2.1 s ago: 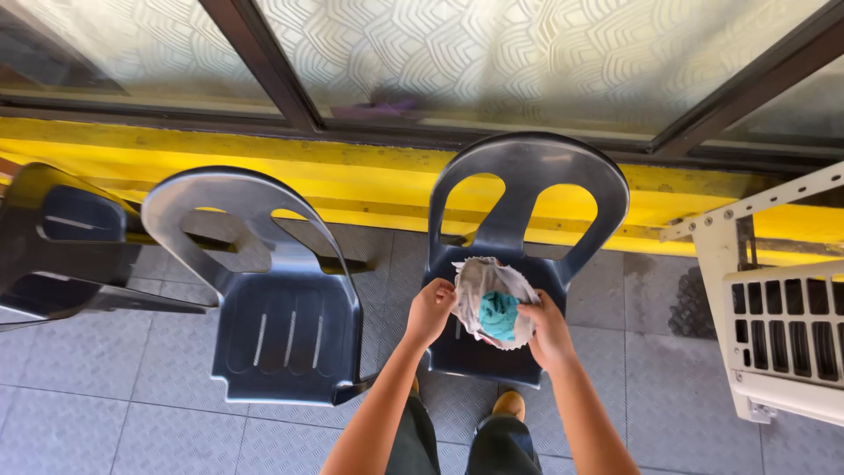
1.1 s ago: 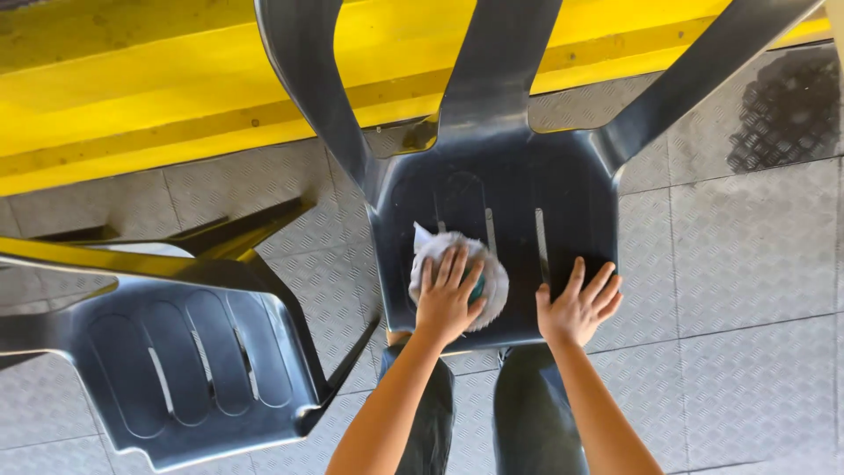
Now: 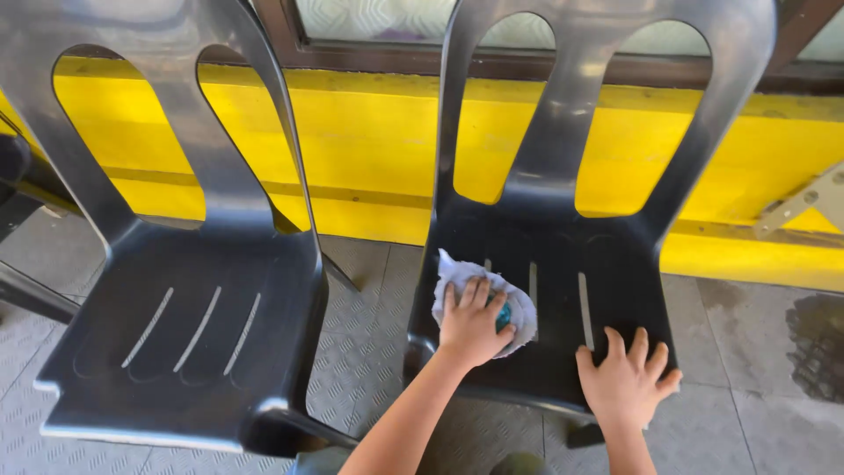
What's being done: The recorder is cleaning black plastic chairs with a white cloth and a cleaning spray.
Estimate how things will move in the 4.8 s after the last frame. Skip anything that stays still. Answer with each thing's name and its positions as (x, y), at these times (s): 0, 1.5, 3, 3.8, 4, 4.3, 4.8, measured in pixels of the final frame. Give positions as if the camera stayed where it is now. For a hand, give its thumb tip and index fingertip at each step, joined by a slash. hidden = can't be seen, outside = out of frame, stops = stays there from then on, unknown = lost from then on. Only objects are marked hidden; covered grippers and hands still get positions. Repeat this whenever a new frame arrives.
white cloth with teal center: (485, 305) (418, 352) (458, 350) (446, 355) (453, 330) (410, 383) (438, 319)
black plastic chair: (543, 244) (560, 267) (563, 264) stops
left hand: (511, 329)/(501, 291) (415, 345)/(411, 340) (456, 351)/(452, 331) (445, 355)/(442, 337) (451, 334)/(443, 314) (410, 377)/(409, 362) (428, 299)/(439, 302)
right hand: (582, 351)/(612, 329) (728, 432)/(701, 425) (630, 349)/(636, 349) (631, 346)/(631, 346) (629, 346)/(630, 345) (634, 348)/(634, 347) (628, 343)/(628, 344)

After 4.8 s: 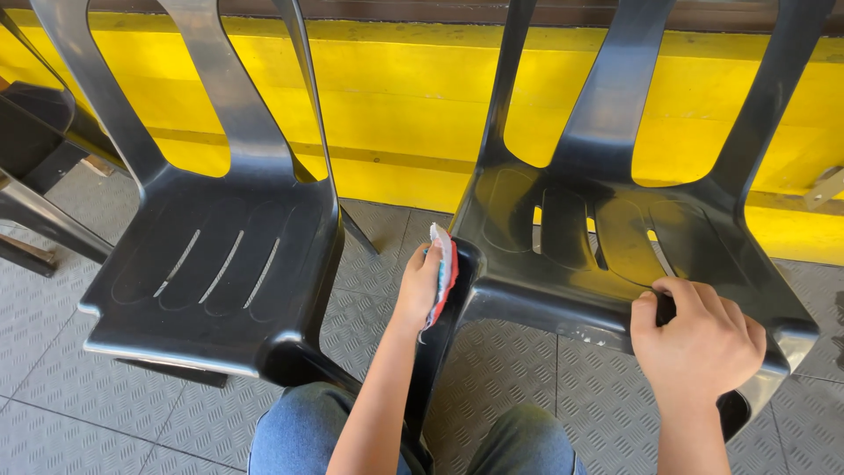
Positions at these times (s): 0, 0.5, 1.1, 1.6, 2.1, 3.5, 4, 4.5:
white cloth with teal center: (442, 273) (489, 423) (471, 323) (443, 299) (430, 286) (417, 284) (413, 312) (428, 314)
black plastic chair: (589, 205) (584, 194) (579, 192) (582, 203) (583, 201) (555, 196) (568, 197) (565, 201)
left hand: (431, 250)/(445, 258) (464, 295)/(484, 310) (477, 296)/(485, 301) (452, 275)/(449, 277) (440, 265)/(438, 261) (425, 264)/(418, 260) (420, 301)/(408, 291) (458, 337)/(434, 282)
right hand: (663, 298)/(662, 299) (709, 300)/(705, 297) (704, 293)/(697, 291) (651, 296)/(651, 303) (613, 293)/(627, 302) (712, 348)/(773, 336) (729, 353)/(782, 339) (727, 361)/(778, 345)

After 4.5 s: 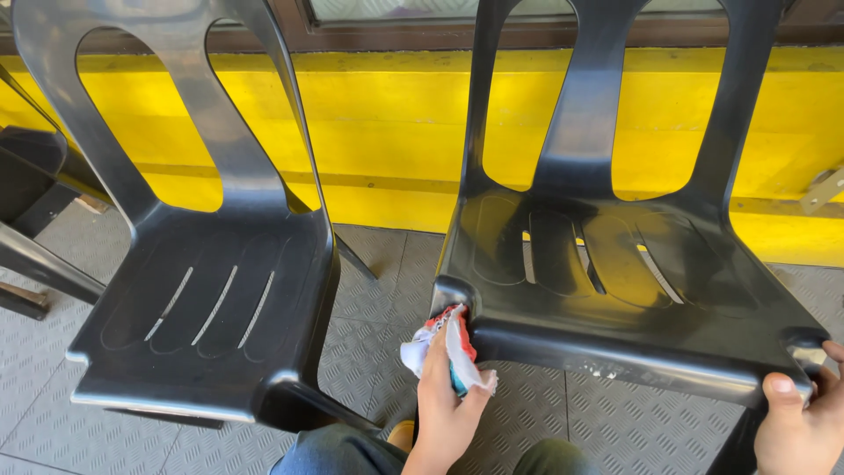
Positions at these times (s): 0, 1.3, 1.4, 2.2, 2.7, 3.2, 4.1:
white cloth with teal center: (450, 350) (457, 395) (451, 411) (469, 346) (593, 334) (612, 359) (513, 327)
left hand: (483, 372)/(454, 315) (469, 400)/(445, 371) (465, 414)/(442, 390) (493, 364)/(468, 312) (682, 407)/(685, 326) (564, 384)/(537, 311) (520, 348)/(542, 329)
right hand: (768, 383)/(819, 362) (777, 393)/(829, 368) (781, 391)/(819, 369) (767, 373)/(829, 353) (775, 370)/(839, 350) (658, 368)/(700, 341) (464, 306)/(469, 271)

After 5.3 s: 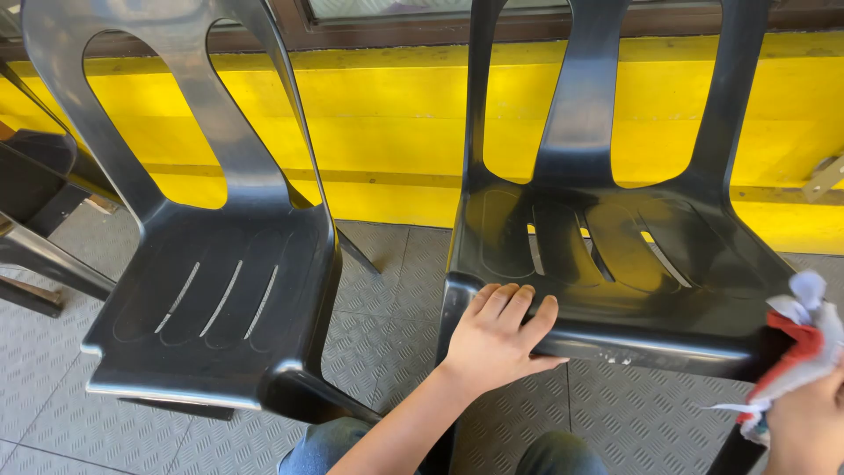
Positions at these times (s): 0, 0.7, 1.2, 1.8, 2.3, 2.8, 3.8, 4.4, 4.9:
white cloth with teal center: (795, 354) (760, 445) (790, 410) (826, 367) (725, 459) (729, 457) (766, 428) outside hidden
black plastic chair: (578, 211) (586, 213) (588, 213) (597, 213) (640, 214) (634, 215) (624, 215) stops
left hand: (562, 359)/(551, 301) (562, 357)/(553, 298) (560, 356)/(555, 299) (551, 353)/(553, 295) (533, 352)/(540, 297) (629, 380)/(594, 301) (650, 391)/(612, 294) stops
right hand: (807, 343)/(796, 325) (748, 435)/(764, 443) (732, 452)/(747, 460) (825, 371)/(807, 364) (738, 445)/(715, 437) (742, 434)/(702, 435) (774, 419)/(744, 416) outside/(684, 466) unknown

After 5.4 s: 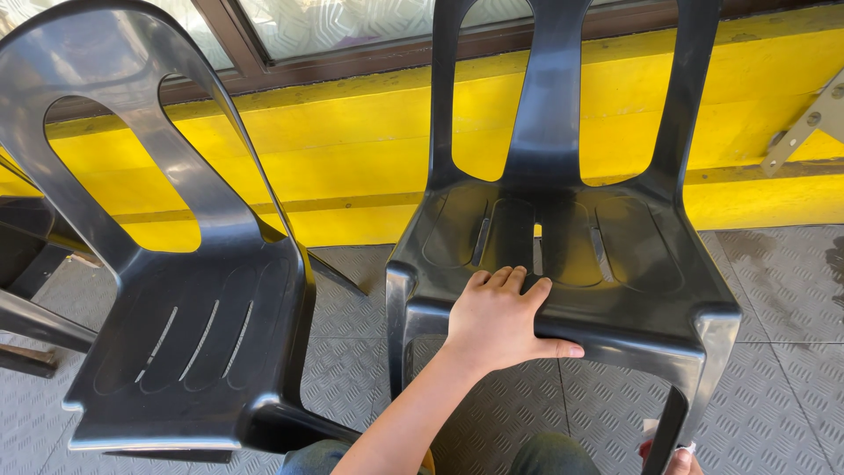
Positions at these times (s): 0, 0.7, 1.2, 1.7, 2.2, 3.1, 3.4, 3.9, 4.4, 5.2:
white cloth with teal center: hidden (717, 362) (685, 439) (669, 380) (648, 463) (725, 410) (763, 385) (674, 435) (743, 355) (761, 390)
black plastic chair: (538, 210) (534, 206) (534, 204) (537, 207) (533, 205) (533, 210) (541, 210) (543, 210) (550, 211) (552, 220)
left hand: (577, 364)/(541, 283) (576, 350)/(538, 275) (572, 347)/(536, 274) (575, 347)/(538, 273) (576, 348)/(538, 274) (579, 349)/(539, 277) (586, 355)/(546, 281) (586, 356)/(548, 283) (595, 361)/(554, 286) (607, 409)/(568, 329)

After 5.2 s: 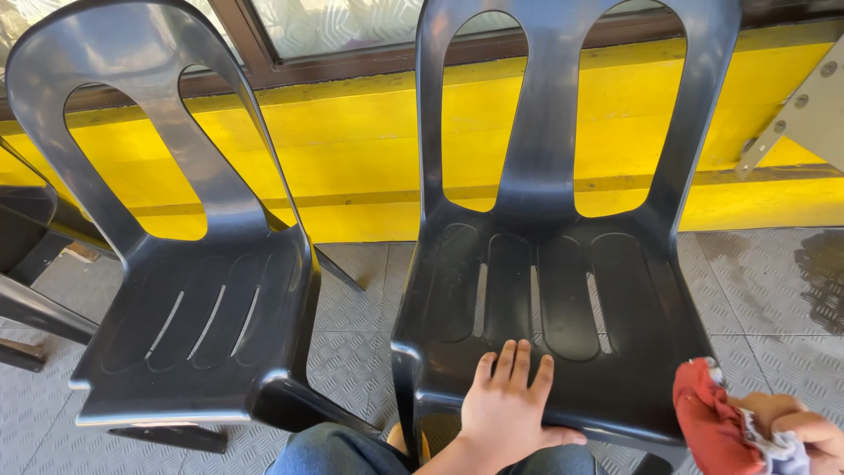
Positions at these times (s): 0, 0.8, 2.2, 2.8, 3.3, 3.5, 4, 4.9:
white cloth with teal center: (732, 425) (690, 334) (608, 279) (632, 296) (595, 314) (621, 287) (565, 302) (511, 312)
black plastic chair: (534, 244) (542, 259) (522, 206) stops
left hand: (581, 442)/(545, 358) (604, 447)/(591, 416) (518, 361)/(507, 299) (512, 352)/(505, 297) (508, 348)/(504, 299) (510, 346)/(504, 298) (510, 343)/(504, 298) (503, 329)/(502, 291)
right hand: (770, 430)/(773, 409) (634, 362)/(650, 327) (570, 297)/(588, 270) (591, 302)/(608, 269) (566, 324)/(574, 292) (580, 299)/(593, 268) (533, 308)/(543, 277) (492, 327)/(483, 294)

